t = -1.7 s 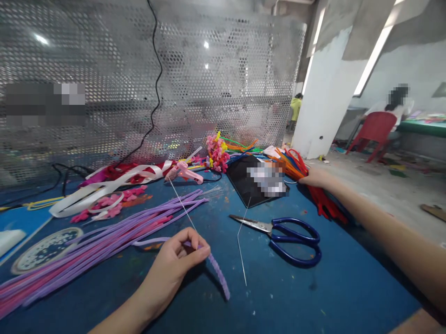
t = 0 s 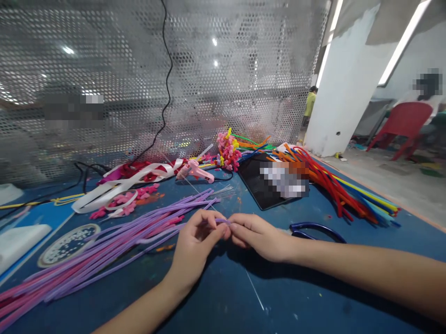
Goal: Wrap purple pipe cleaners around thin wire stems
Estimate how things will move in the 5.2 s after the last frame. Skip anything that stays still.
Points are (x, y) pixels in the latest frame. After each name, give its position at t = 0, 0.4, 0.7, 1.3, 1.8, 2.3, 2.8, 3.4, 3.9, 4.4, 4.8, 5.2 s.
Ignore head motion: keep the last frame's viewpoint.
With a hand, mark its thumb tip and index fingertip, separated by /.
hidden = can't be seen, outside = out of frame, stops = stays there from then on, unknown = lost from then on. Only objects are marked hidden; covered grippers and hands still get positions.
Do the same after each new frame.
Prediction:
purple pipe cleaner wound on a thin wire stem: (226, 222) (239, 203) (227, 240) (228, 249) (229, 230) (228, 269) (231, 234) (226, 235) (226, 234) (228, 239) (227, 231) (228, 236)
left hand: (226, 225)/(215, 231) (224, 238)/(224, 250) (230, 232)/(230, 229) (232, 253)/(222, 255) (233, 235)/(227, 241) (231, 285)/(223, 272) (231, 237)/(230, 244) (232, 239)/(224, 236) (232, 240)/(219, 233) (233, 244)/(206, 234) (230, 234)/(223, 226) (227, 236)/(225, 232)
right hand: (227, 224)/(231, 240) (238, 207)/(243, 217) (231, 249)/(237, 250) (232, 253)/(239, 262) (233, 245)/(234, 258) (232, 278)/(247, 289) (236, 241)/(240, 252) (230, 245)/(240, 252) (228, 243)/(239, 259) (235, 253)/(238, 262) (229, 236)/(233, 249) (232, 240)/(237, 250)

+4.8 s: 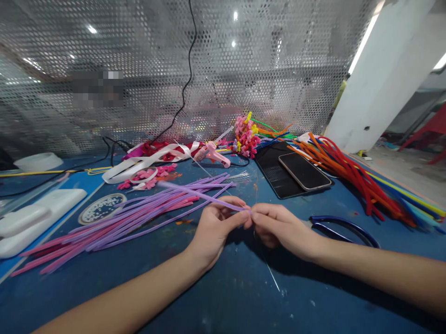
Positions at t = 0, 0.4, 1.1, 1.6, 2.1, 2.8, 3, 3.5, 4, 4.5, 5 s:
purple pipe cleaner wound on a thin wire stem: (248, 211) (250, 215) (248, 216) (250, 226) (251, 209) (254, 237) (257, 230) (252, 225) (251, 232) (239, 228) (242, 240)
left hand: (251, 214)/(243, 206) (249, 215)/(246, 211) (252, 215)/(242, 204) (257, 232)/(251, 230) (250, 212)/(252, 207) (262, 246)/(254, 243) (256, 232)/(259, 231) (258, 227)/(249, 226) (247, 231)/(244, 233) (245, 232)/(233, 230) (251, 248)/(240, 239)
right hand: (250, 215)/(253, 229) (255, 220)/(260, 229) (250, 228)/(253, 244) (251, 229)/(258, 249) (253, 212)/(259, 228) (262, 241)/(277, 251) (265, 236)/(281, 240) (256, 230)/(271, 238) (259, 237)/(274, 245) (240, 236)/(248, 254) (244, 249)/(251, 256)

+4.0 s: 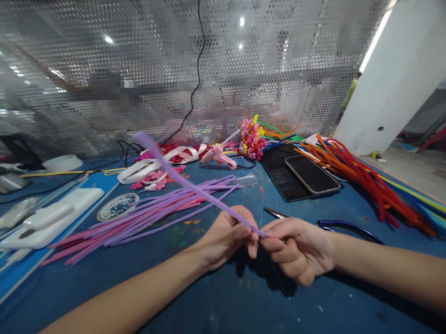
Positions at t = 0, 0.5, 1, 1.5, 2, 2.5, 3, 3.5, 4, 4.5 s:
purple pipe cleaner wound on a thin wire stem: (258, 232) (246, 227) (250, 239) (250, 236) (241, 202) (238, 186) (243, 193) (244, 186) (246, 196) (248, 191)
left hand: (254, 230)/(252, 233) (253, 231)/(241, 229) (258, 246)/(247, 238) (259, 246)/(243, 238) (242, 202)/(243, 193) (241, 185)/(239, 192) (244, 190)/(241, 193) (247, 186)/(246, 190) (247, 198)/(247, 194) (247, 193)/(244, 194)
right hand: (266, 237)/(281, 245) (247, 235)/(255, 253) (252, 247)/(258, 255) (250, 241)/(257, 255) (239, 203)/(249, 215) (242, 194)/(248, 203) (247, 197)/(257, 202) (244, 197)/(251, 205) (249, 199)/(257, 209) (251, 191)/(249, 201)

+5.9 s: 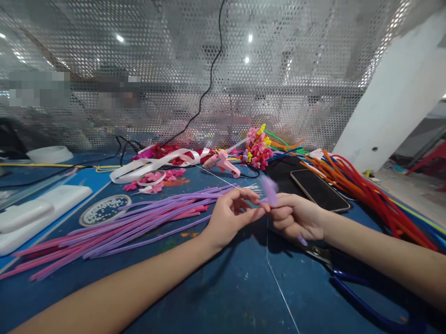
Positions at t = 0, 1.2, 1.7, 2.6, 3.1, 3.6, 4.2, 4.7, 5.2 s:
purple pipe cleaner wound on a thin wire stem: (269, 204) (262, 205) (258, 202) (264, 204) (258, 205) (264, 231) (267, 238) (260, 217) (263, 198)
left hand: (267, 212)/(258, 202) (262, 205)/(249, 190) (260, 201)/(243, 194) (263, 203)/(260, 204) (260, 205)/(249, 198) (274, 243)/(270, 235) (273, 255)/(266, 236) (268, 224)/(257, 221) (262, 205)/(263, 199)
right hand: (266, 207)/(269, 211) (261, 208)/(267, 218) (260, 208)/(261, 218) (268, 213)/(275, 217) (256, 212)/(262, 223) (269, 238)/(279, 242) (273, 242)/(283, 251) (265, 220)/(273, 231) (266, 203)/(266, 214)

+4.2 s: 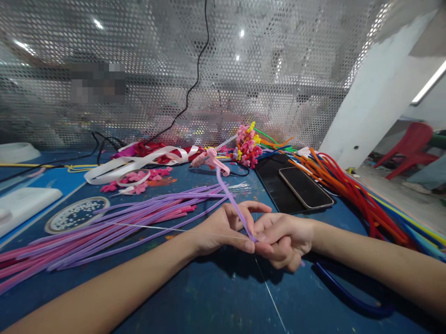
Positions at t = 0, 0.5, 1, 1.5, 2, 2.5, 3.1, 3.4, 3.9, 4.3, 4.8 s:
purple pipe cleaner wound on a thin wire stem: (253, 238) (247, 217) (251, 197) (257, 190) (248, 194) (249, 204) (247, 202) (241, 203) (245, 204) (241, 209) (252, 195)
left hand: (258, 257)/(252, 237) (255, 224)/(243, 221) (249, 205)/(250, 198) (262, 227)/(263, 188) (244, 197)/(246, 189) (249, 203)/(242, 201) (248, 202)/(240, 205) (243, 202)/(233, 207) (249, 205)/(248, 193) (251, 213)/(247, 209) (252, 210)/(254, 196)
right hand: (258, 242)/(269, 252) (251, 220)/(259, 231) (254, 202)/(253, 213) (256, 193)/(258, 205) (252, 199)/(256, 205) (254, 208)/(258, 212) (249, 210)/(255, 217) (245, 210)/(248, 223) (246, 213)/(250, 225) (243, 219)/(244, 233) (255, 198)/(257, 212)

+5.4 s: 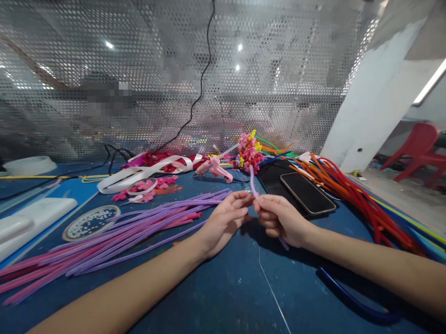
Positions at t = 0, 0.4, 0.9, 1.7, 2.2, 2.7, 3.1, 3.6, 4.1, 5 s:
purple pipe cleaner wound on a thin wire stem: (256, 196) (253, 205) (257, 193) (254, 195) (254, 213) (249, 210) (246, 213) (251, 223) (249, 212) (254, 210)
left hand: (251, 211)/(251, 196) (251, 220)/(243, 183) (251, 216)/(247, 184) (254, 211)/(256, 202) (257, 214)/(255, 213) (249, 211)/(247, 219) (250, 214)/(249, 214) (256, 229)/(250, 223) (253, 210)/(248, 215) (253, 210)/(253, 212)
right hand: (258, 197)/(260, 208) (254, 209)/(262, 221) (260, 193)/(261, 204) (260, 197)/(267, 202) (258, 216)/(266, 218) (248, 215)/(255, 228) (248, 222)/(251, 236) (255, 229)/(263, 234) (251, 218)/(256, 229) (258, 217)/(267, 219)

